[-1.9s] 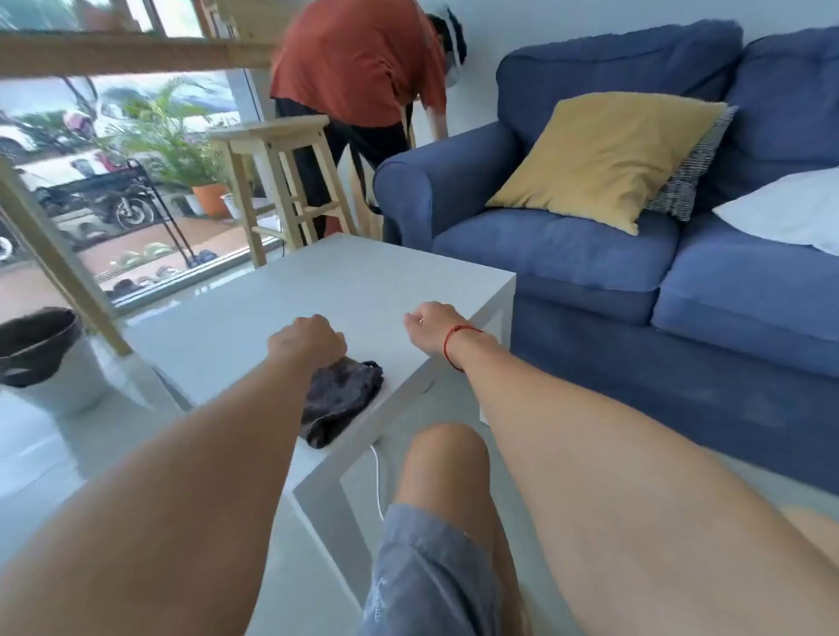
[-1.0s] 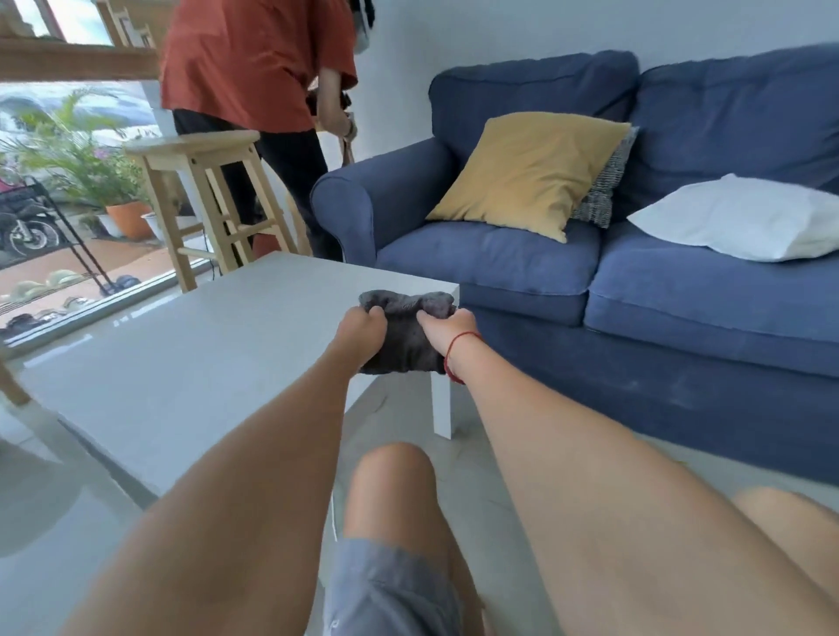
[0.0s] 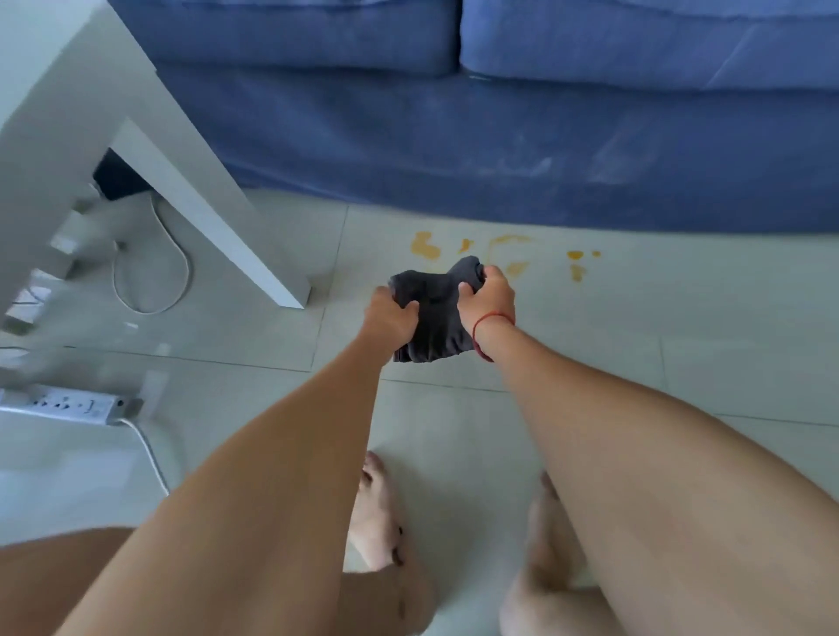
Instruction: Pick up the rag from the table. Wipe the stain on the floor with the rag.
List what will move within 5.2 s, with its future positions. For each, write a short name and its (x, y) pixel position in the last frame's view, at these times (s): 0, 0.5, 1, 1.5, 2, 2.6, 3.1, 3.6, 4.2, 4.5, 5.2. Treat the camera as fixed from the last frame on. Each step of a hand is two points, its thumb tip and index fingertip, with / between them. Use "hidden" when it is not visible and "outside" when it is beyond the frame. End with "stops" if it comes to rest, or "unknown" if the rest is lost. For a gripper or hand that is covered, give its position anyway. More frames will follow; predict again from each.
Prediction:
dark gray rag: (437, 312) (444, 329) (455, 329) (435, 291) (479, 300) (450, 312) (415, 266) (466, 274) (425, 287) (434, 267) (452, 271)
left hand: (412, 303)/(403, 303) (380, 299)/(358, 282) (378, 295)/(364, 272) (378, 296)/(366, 273) (377, 296)/(365, 273) (364, 279)/(357, 262) (353, 285)/(342, 264) (352, 287)/(342, 263) (348, 294)/(329, 276) (344, 303)/(324, 282) (343, 302)/(324, 281)
right hand: (466, 284)/(473, 279) (412, 337)/(427, 303) (427, 330)/(438, 303) (403, 292)/(417, 266) (449, 294)/(462, 272) (427, 317)/(424, 296) (386, 270)/(393, 244) (437, 274)/(441, 251) (400, 296)/(399, 274) (405, 271)/(409, 248) (423, 271)/(427, 248)

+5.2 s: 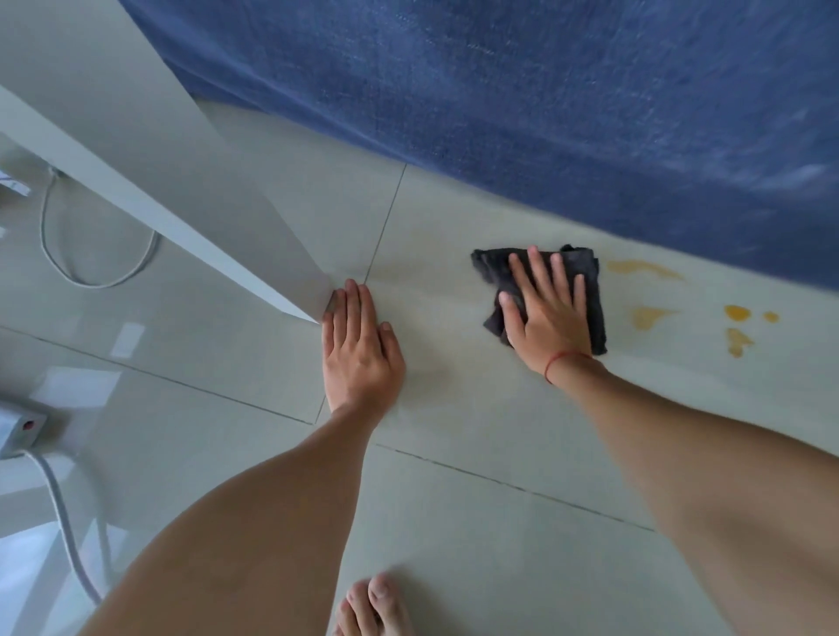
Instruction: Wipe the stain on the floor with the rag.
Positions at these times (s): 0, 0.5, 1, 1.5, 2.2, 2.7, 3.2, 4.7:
dark gray rag: (545, 299) (466, 282) (612, 383) (641, 303) (676, 308) (693, 375) (628, 297) (769, 400)
left hand: (377, 323)/(354, 284) (380, 325)/(358, 287) (502, 283)/(494, 237) (537, 297)/(528, 255) (539, 297)/(531, 255) (538, 298)/(529, 256) (535, 298)/(528, 256) (609, 316)/(593, 265)
right hand: (505, 296)/(515, 258) (427, 293)/(432, 254) (579, 373)/(587, 337) (602, 286)/(627, 254) (634, 290)/(661, 260) (657, 375)/(659, 335) (586, 290)/(607, 252) (735, 377)/(750, 344)

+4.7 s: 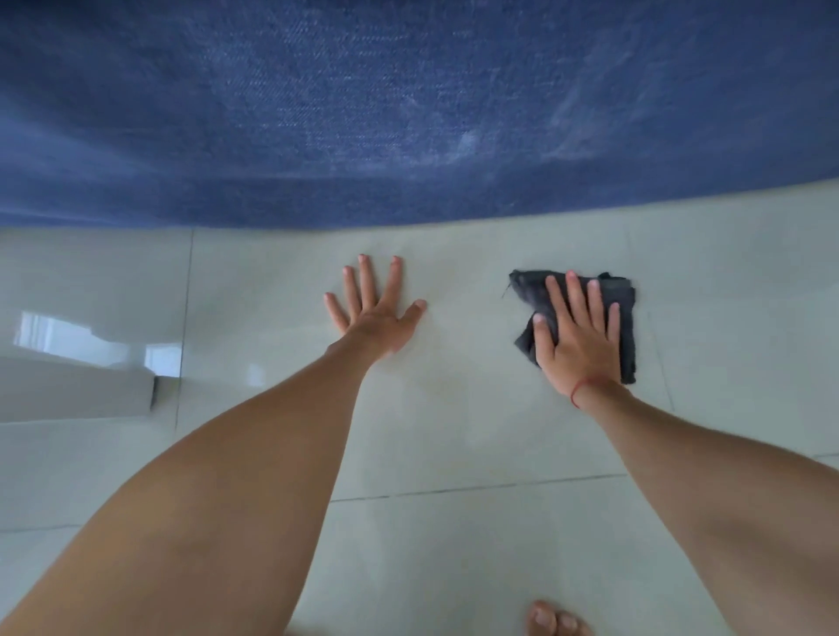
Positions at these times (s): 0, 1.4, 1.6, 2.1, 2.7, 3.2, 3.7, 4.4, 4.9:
dark gray rag: (578, 325) (418, 281) (358, 325) (439, 315) (355, 371) (339, 311) (360, 370) (308, 308) (498, 335)
left hand: (423, 301)/(397, 259) (279, 332)/(252, 300) (263, 333)/(248, 300) (224, 385)/(201, 351) (214, 391)/(180, 360) (218, 414)/(177, 384) (210, 417)/(172, 388) (235, 367)/(201, 329) (324, 335)/(299, 298)
right hand: (542, 317)/(554, 280) (373, 272)/(395, 239) (315, 341)/(320, 302) (396, 312)/(411, 274) (319, 396)/(315, 356) (292, 317)/(303, 276) (326, 394)/(322, 355) (261, 318)/(268, 276) (465, 330)/(474, 292)

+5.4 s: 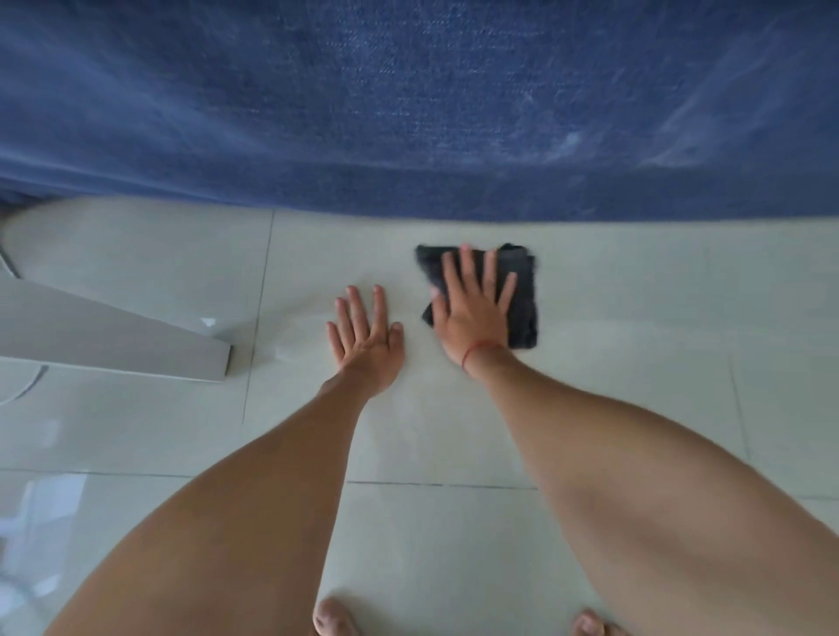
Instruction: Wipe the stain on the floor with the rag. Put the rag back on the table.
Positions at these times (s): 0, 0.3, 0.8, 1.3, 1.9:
dark gray rag: (480, 295) (445, 313) (458, 324) (439, 261) hidden
left hand: (394, 322)/(374, 285) (411, 290)/(383, 295) (449, 314)/(401, 301) (381, 199)/(345, 222) unknown
right hand: (438, 291)/(451, 256) (463, 282)/(488, 261) (471, 313)/(501, 315) (464, 213)/(510, 216) unknown

